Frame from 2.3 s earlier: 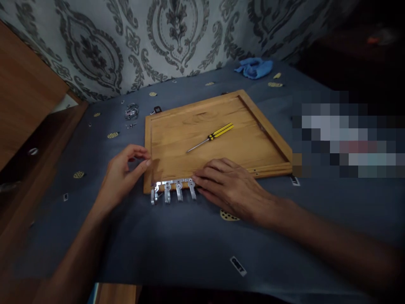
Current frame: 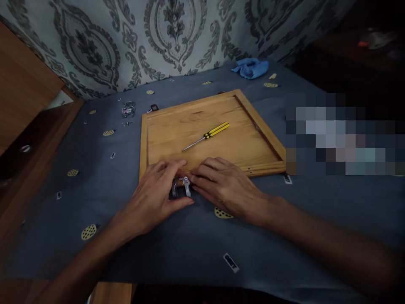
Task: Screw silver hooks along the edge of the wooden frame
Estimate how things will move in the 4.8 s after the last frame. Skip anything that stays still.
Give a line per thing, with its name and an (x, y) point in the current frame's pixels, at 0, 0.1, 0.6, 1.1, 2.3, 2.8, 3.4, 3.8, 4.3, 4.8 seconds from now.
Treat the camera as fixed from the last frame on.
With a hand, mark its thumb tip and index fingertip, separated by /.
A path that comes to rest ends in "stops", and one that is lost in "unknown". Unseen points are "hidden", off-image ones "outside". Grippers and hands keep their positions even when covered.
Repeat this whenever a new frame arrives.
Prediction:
yellow and black screwdriver: (207, 136) (207, 136) (207, 136) (210, 137) (216, 156) (205, 159) (189, 167) (192, 161) stops
right hand: (192, 183)/(189, 182) (191, 184)/(188, 181) (192, 184)/(189, 183) (220, 140)/(213, 134) (211, 148)/(218, 148) (195, 161)/(207, 161) (180, 181)/(188, 180) (173, 177)/(197, 173) (176, 182)/(193, 184) (169, 180)/(191, 177)

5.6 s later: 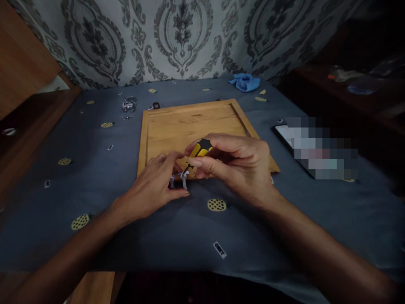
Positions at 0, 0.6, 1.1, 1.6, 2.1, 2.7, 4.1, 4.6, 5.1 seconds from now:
yellow and black screwdriver: (197, 154) (195, 153) (221, 143) (203, 150) (199, 151) (233, 127) (214, 143) stops
left hand: (187, 190)/(188, 165) (186, 189)/(188, 165) (186, 191)/(186, 159) (185, 191)/(186, 159) (185, 189)/(186, 164) (185, 190)/(186, 159) stops
right hand: (181, 164)/(190, 161) (179, 161)/(186, 160) (216, 137)/(217, 143) (192, 149)/(202, 154) (182, 156)/(195, 158) (239, 106)/(241, 127) (196, 182)/(186, 179) (196, 182)/(188, 181) (199, 180)/(190, 180)

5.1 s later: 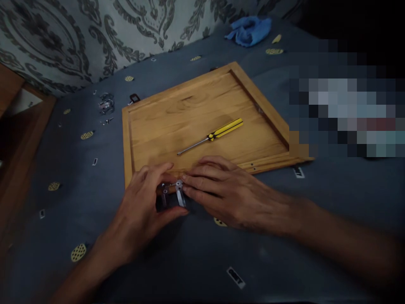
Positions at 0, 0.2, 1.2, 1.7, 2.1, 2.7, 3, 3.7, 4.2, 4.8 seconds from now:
silver four-hook strip: (171, 191) (172, 190) (170, 190) (159, 194) (158, 196) (158, 196) (158, 196) (158, 195) (158, 195) (160, 202)
small screw: hidden hidden hidden hidden hidden hidden hidden (107, 131) (103, 133) (177, 185)
left hand: (181, 205)/(175, 166) (183, 205)/(176, 166) (183, 207)/(176, 168) (98, 132)/(100, 128) (105, 121)/(101, 116) (109, 127)/(104, 122) (109, 129)/(105, 123) (107, 134)/(106, 133) (109, 135)/(103, 136) (176, 185)/(171, 186)
right hand: (195, 196)/(185, 193) (194, 197)/(187, 200) (190, 203)/(185, 202) (195, 194)/(179, 201) (192, 201)/(180, 207) (193, 206)/(178, 207) (194, 204)/(180, 206) (195, 203)/(182, 204) (192, 204)/(182, 202) (195, 203)/(185, 201)

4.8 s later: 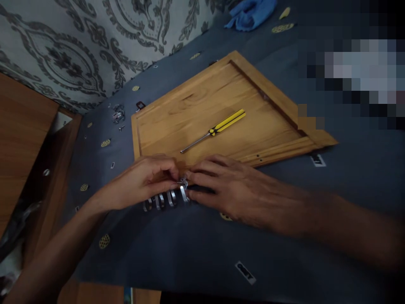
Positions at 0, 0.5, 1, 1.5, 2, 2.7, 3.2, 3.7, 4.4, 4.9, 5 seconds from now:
silver four-hook strip: (166, 198) (167, 197) (167, 198) (167, 196) (166, 195) (166, 195) (166, 194) (166, 195) (176, 190) stops
left hand: (179, 181)/(175, 183) (181, 184)/(178, 185) (181, 183)/(178, 185) (181, 184)/(176, 189) (183, 186)/(177, 188) (183, 183)/(176, 188) (184, 183)/(176, 187) (188, 182)/(176, 185) (182, 202)/(179, 183) (187, 204)/(183, 183) (188, 204)/(183, 182)

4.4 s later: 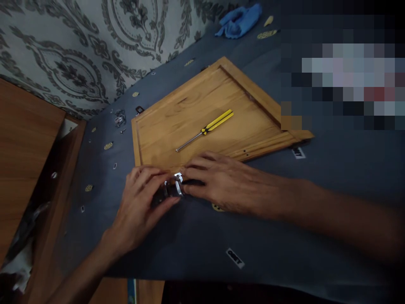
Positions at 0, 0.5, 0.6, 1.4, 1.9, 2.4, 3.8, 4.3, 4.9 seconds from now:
silver four-hook strip: (172, 185) (173, 187) (173, 186) (169, 186) (161, 188) stops
small screw: hidden hidden hidden hidden hidden hidden (178, 218) (177, 222) (167, 217)
left hand: (177, 195)/(174, 178) (181, 197)/(178, 179) (182, 197)/(178, 177) (170, 203)/(177, 201) (155, 209)/(158, 206) (182, 229)/(179, 205) (171, 220)/(178, 218) (172, 222)/(176, 226) (164, 220)/(169, 223)

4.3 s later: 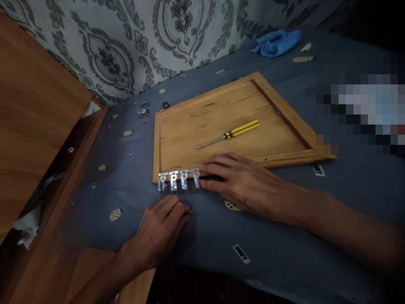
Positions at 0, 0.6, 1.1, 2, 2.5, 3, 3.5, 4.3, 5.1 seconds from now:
silver four-hook strip: (179, 178) (179, 178) (179, 178) (180, 181) (181, 181) (181, 180) (180, 180) (186, 177) (189, 177)
small screw: (190, 211) (182, 204) (184, 204) (196, 168) hidden hidden hidden hidden hidden
left hand: (187, 210)/(187, 215) (179, 207)/(182, 210) (179, 207)/(182, 209) (199, 172)/(193, 173) (200, 172)/(194, 172) (200, 171)/(194, 172) (201, 172)/(195, 171) (196, 189)/(193, 162) (199, 189)/(194, 158)

